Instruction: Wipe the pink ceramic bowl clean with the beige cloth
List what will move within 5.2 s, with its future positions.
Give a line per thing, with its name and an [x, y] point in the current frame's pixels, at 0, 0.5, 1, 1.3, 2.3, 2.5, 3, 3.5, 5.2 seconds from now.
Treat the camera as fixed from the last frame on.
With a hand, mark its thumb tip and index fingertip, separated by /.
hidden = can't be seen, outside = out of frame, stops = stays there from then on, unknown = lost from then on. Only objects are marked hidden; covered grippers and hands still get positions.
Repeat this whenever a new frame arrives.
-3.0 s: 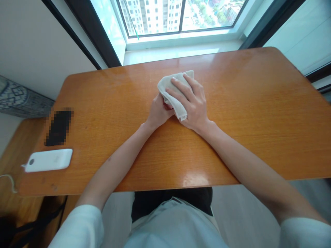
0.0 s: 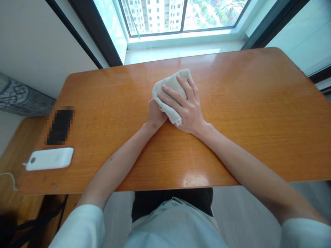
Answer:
pink ceramic bowl: hidden hidden [171, 100] [174, 93] [180, 96] [177, 98] [168, 103] [172, 100] hidden
beige cloth: [171, 93] [174, 90] [177, 86] [189, 82] [190, 82] [186, 85] [178, 89] [179, 87] [177, 93]
left hand: [178, 103]/[171, 98] [176, 102]/[170, 98] [180, 102]/[170, 89] [178, 102]/[172, 87] [184, 107]/[177, 88] [185, 106]/[177, 87] [180, 98]/[173, 91] [180, 103]/[173, 91] [180, 102]/[173, 95]
right hand: [168, 110]/[162, 93] [173, 105]/[165, 91] [178, 99]/[169, 82] [192, 84]/[182, 80] [188, 93]/[187, 75] [179, 98]/[177, 79] [168, 104]/[167, 86] [178, 99]/[174, 81] [173, 117]/[167, 93]

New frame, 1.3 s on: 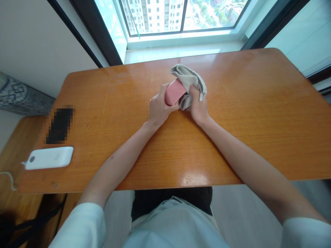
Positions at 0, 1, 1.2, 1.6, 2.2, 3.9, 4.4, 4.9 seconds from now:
pink ceramic bowl: [175, 92] [181, 95] [178, 97] [169, 103] [173, 99] hidden hidden hidden
beige cloth: [190, 82] [191, 82] [187, 84] [178, 88] [179, 86] [178, 92] [171, 97] [172, 92]
left hand: [179, 101]/[173, 86] [184, 107]/[177, 88] [185, 106]/[177, 86] [181, 98]/[173, 91] [180, 102]/[174, 91] [180, 102]/[173, 95] [178, 102]/[175, 94] [177, 96]/[172, 96]
right hand: [193, 84]/[183, 80] [189, 93]/[187, 75] [180, 97]/[178, 78] [169, 104]/[168, 85] [179, 98]/[175, 80] [174, 116]/[168, 92] [163, 117]/[157, 100] [168, 111]/[161, 90]

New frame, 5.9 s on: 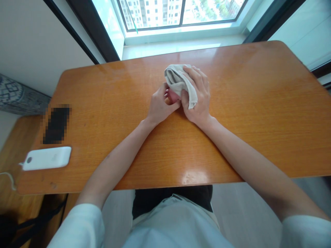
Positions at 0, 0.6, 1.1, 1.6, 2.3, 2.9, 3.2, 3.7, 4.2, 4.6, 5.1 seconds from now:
pink ceramic bowl: [174, 96] [180, 90] [182, 88] [177, 92] [195, 82] [195, 82] [194, 82] [195, 82] hidden hidden hidden
beige cloth: [180, 82] [196, 76] [199, 77] [188, 81] [170, 93] [170, 94] [170, 94] [170, 93] [171, 90] [174, 88] [177, 85]
left hand: [182, 101]/[176, 89] [184, 100]/[177, 84] [185, 100]/[178, 85] [185, 101]/[178, 84] [188, 98]/[181, 86] [195, 96]/[180, 80] [190, 96]/[178, 79] [177, 96]/[174, 87] [181, 95]/[176, 90] [183, 96]/[176, 90] [182, 99]/[175, 92]
right hand: [182, 94]/[178, 73] [199, 81]/[189, 75] [201, 80]/[189, 72] [189, 92]/[187, 70] [165, 118]/[157, 97] [166, 116]/[156, 96] [163, 117]/[155, 97] [162, 114]/[156, 95] [168, 111]/[161, 91] [169, 107]/[164, 85] [174, 101]/[171, 80]

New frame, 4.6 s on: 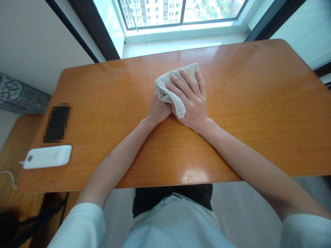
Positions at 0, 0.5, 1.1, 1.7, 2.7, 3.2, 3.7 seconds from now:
pink ceramic bowl: hidden hidden [178, 91] [181, 91] [174, 91] [171, 91] [174, 91]
beige cloth: [175, 86] [178, 83] [193, 75] [201, 75] [163, 87] [169, 70] [174, 72]
left hand: [184, 95]/[177, 89] [183, 98]/[175, 91] [184, 99]/[178, 83] [182, 103]/[178, 87] unknown
right hand: [170, 106]/[164, 84] [175, 100]/[172, 79] [196, 81]/[189, 74] [203, 80]/[192, 80] [158, 95]/[157, 75] [168, 57]/[171, 74] [179, 51]/[176, 75]

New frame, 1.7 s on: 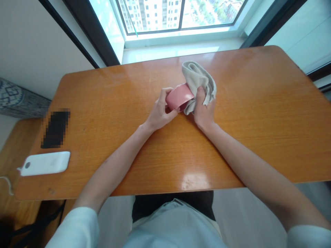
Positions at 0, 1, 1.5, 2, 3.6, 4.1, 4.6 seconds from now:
pink ceramic bowl: [179, 97] [173, 97] [169, 97] [173, 96] hidden [170, 96] hidden
beige cloth: [199, 82] [161, 94] [168, 77] [172, 78] [160, 79] [170, 76] [153, 86]
right hand: [200, 87]/[190, 86] [156, 101]/[155, 82] [166, 65]/[169, 81] [177, 60]/[174, 82] [158, 79]/[160, 86] [170, 65]/[168, 84] [153, 87]/[153, 86]

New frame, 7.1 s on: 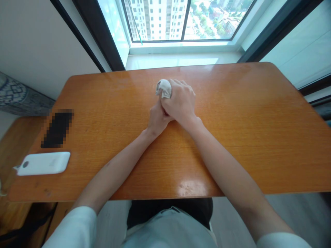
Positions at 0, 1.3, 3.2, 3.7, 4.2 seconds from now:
pink ceramic bowl: hidden hidden [173, 101] [169, 102] [165, 103]
left hand: [178, 113]/[171, 101] [178, 110]/[172, 101] [174, 107]/[166, 98] stops

